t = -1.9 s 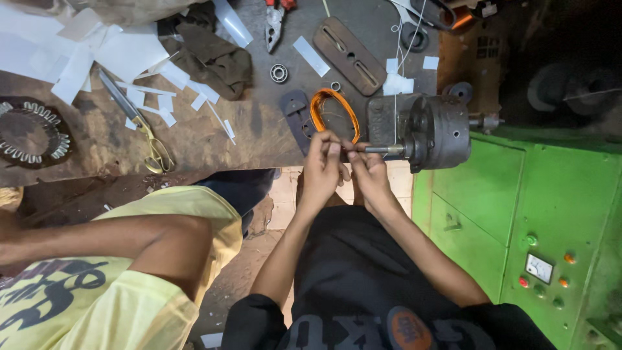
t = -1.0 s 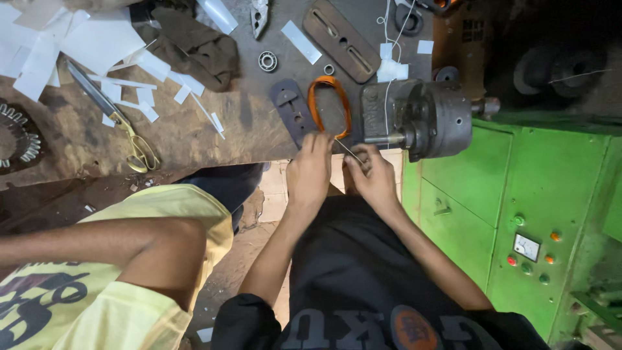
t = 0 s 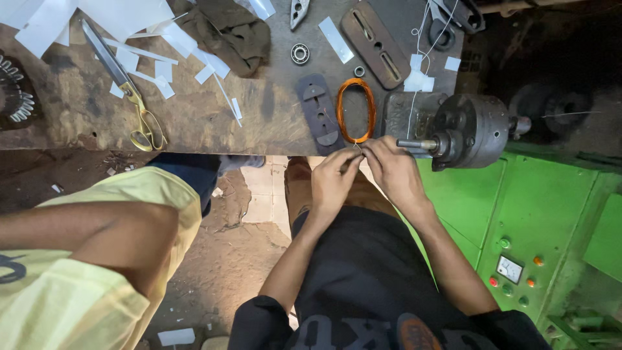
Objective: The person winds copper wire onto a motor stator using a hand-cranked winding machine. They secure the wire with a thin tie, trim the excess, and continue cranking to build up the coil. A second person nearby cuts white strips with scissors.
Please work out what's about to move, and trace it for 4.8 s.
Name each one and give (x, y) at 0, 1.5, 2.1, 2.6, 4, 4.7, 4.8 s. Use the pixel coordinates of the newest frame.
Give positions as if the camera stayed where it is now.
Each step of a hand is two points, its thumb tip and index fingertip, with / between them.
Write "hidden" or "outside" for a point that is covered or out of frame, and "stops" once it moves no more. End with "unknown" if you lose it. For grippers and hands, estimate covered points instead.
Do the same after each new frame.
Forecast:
black-handled scissors: (447, 17) (447, 17) (447, 17) outside hidden (400, 201) (397, 198)
thin white string: (413, 102) (426, 97) (406, 97) (407, 85) (420, 91) (422, 107) (422, 105)
left hand: (360, 158)/(357, 150) (346, 147)/(348, 143) (355, 163)/(355, 155) (362, 194)/(372, 180) (353, 156)/(345, 153) (355, 165)/(347, 161) (355, 164)/(347, 160)
right hand: (366, 153)/(366, 145) (358, 108)/(357, 98) (374, 202)/(378, 184) (460, 22)/outside (567, 225)/(578, 196) (424, 235)/(388, 205) (418, 231)/(384, 200)

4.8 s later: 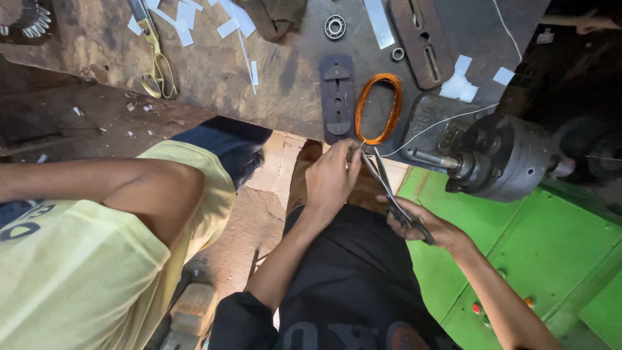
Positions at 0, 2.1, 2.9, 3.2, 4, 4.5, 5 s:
black-handled scissors: (393, 201) outside (437, 193) (394, 222) (364, 213) (540, 242) (506, 131)
thin white string: (455, 117) (476, 54) stops
left hand: (359, 153)/(353, 145) (362, 71)/(360, 46) (334, 191)/(332, 185) (311, 211)/(307, 205) (323, 216)/(320, 210) (309, 192)/(307, 188) (337, 154)/(336, 147)
right hand: (401, 240)/(379, 199) (603, 124)/outside unknown

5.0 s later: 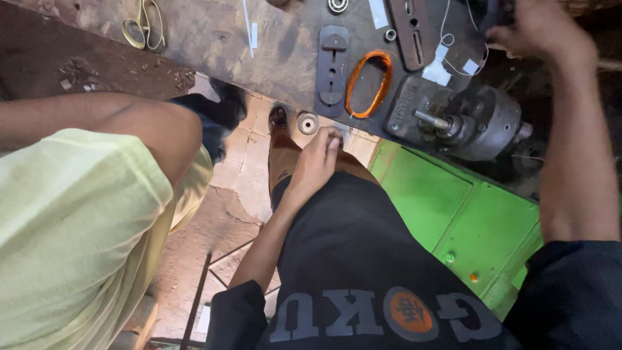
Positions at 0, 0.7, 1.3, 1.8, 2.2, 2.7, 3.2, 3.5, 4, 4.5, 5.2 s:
copper wire coil: (368, 85) (368, 85) (366, 87) (345, 147) (357, 135) (338, 116) (343, 122) (334, 117) (347, 58) outside outside
black-handled scissors: (503, 88) outside stops
left hand: (336, 139)/(335, 133) (324, 121)/(328, 119) (314, 117)/(318, 84) (334, 135)/(342, 106) (325, 121)/(338, 121) (316, 107)/(321, 116) (319, 127)/(327, 134) (313, 117)/(323, 125) (288, 71)/(306, 72) (311, 73)/(315, 80) (329, 103)/(349, 102)

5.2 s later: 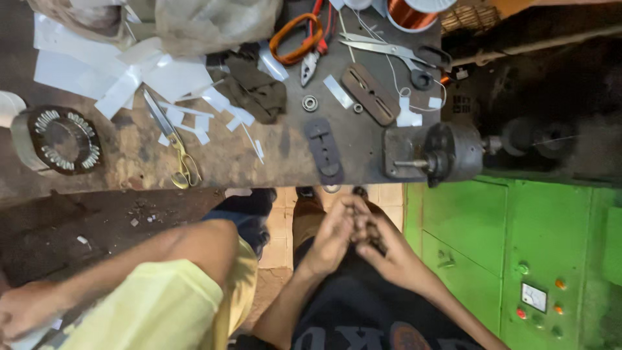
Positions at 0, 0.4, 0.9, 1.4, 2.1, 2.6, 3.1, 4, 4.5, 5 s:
copper wire coil: (296, 38) (296, 38) (296, 38) (296, 38) hidden hidden (282, 96) (327, 245) outside hidden
dark grey former plate: (324, 151) (324, 151) (324, 151) (324, 151) (324, 151) (315, 165) (319, 186) (319, 186) (319, 186) (312, 187)
brown slotted former plate: (369, 94) (369, 94) (369, 94) (369, 94) (369, 94) (369, 94) (369, 94) (369, 94) (369, 94) (347, 117)
left hand: (345, 222)/(360, 210) (338, 228)/(329, 213) (393, 201)/(405, 189) (417, 195)/(432, 184) (331, 189)/(312, 178) (334, 185)/(297, 166) (297, 136)/(281, 124) (311, 210)/(298, 203) outside (325, 211)/(310, 199)
right hand: (362, 249)/(363, 219) (401, 226)/(402, 219) (422, 215)/(423, 209) (436, 236)/(437, 227) outside (462, 169)/(452, 168) (299, 80)/(292, 75) (298, 206)/(293, 195) (458, 290)/(436, 284) (351, 147)/(355, 121)

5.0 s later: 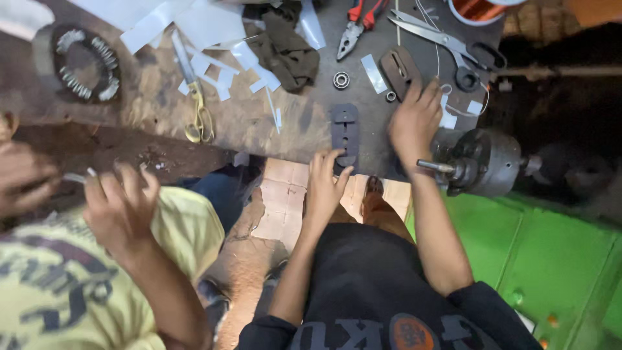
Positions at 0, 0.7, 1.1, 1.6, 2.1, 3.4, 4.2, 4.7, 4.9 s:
dark grey former plate: (344, 138) (337, 138) (337, 142) (366, 163) (401, 160) (474, 156) (472, 156) (470, 154) (466, 150)
brown slotted former plate: (401, 76) (353, 137) (351, 137) (368, 160) (384, 161) (447, 148) (445, 150) (443, 149) (440, 146)
small metal nut: (391, 96) (391, 96) (391, 96) (391, 96) (391, 96) (391, 96) (407, 128) (418, 150) (416, 147)
small ball bearing: (341, 80) (341, 80) (341, 80) (341, 80) (341, 80) (369, 64) (384, 93) stops
left hand: (349, 169)/(338, 151) (341, 142)/(333, 123) (340, 140)/(333, 126) (356, 159)/(353, 146) (370, 153)/(382, 142) (378, 80)/(379, 55) (411, 115)/(421, 102) (421, 155)/(428, 142) (421, 157)/(427, 142)
right hand: (399, 108)/(415, 78) (343, 159)/(375, 134) (345, 157)/(371, 132) (367, 173)/(384, 166) (378, 183)/(409, 171) (424, 162)/(473, 174) (420, 161)/(468, 173) stops

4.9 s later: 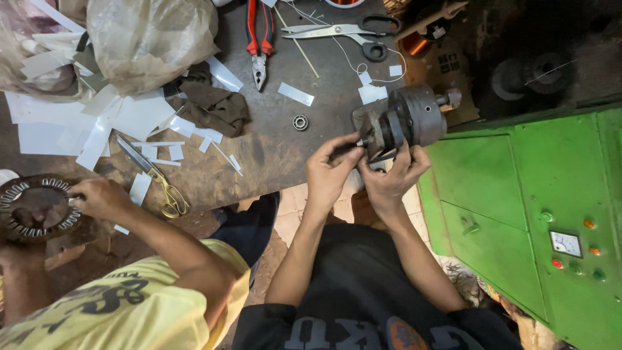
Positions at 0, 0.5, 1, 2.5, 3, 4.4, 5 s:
dark grey former plate: (394, 124) (396, 131) (395, 132) (389, 129) (391, 126) (398, 128) (385, 135)
small metal nut: (360, 143) (367, 147) (368, 147) hidden hidden (373, 137) hidden
winding machine crank handle: (453, 99) (453, 99) (453, 99) (458, 77) (461, 75) (482, 128) (459, 99)
left hand: (359, 155)/(357, 139) (347, 158)/(362, 151) (341, 151)/(360, 153) (364, 128)/(362, 131) (366, 125)/(361, 104) (376, 149)/(355, 119) (374, 139)/(368, 116)
right hand: (364, 152)/(404, 141) (369, 153)/(410, 141) (371, 154)/(409, 140) (450, 67)/(434, 51) (448, 64)/(441, 45) (476, 166)/(485, 158) (445, 121)/(442, 112)

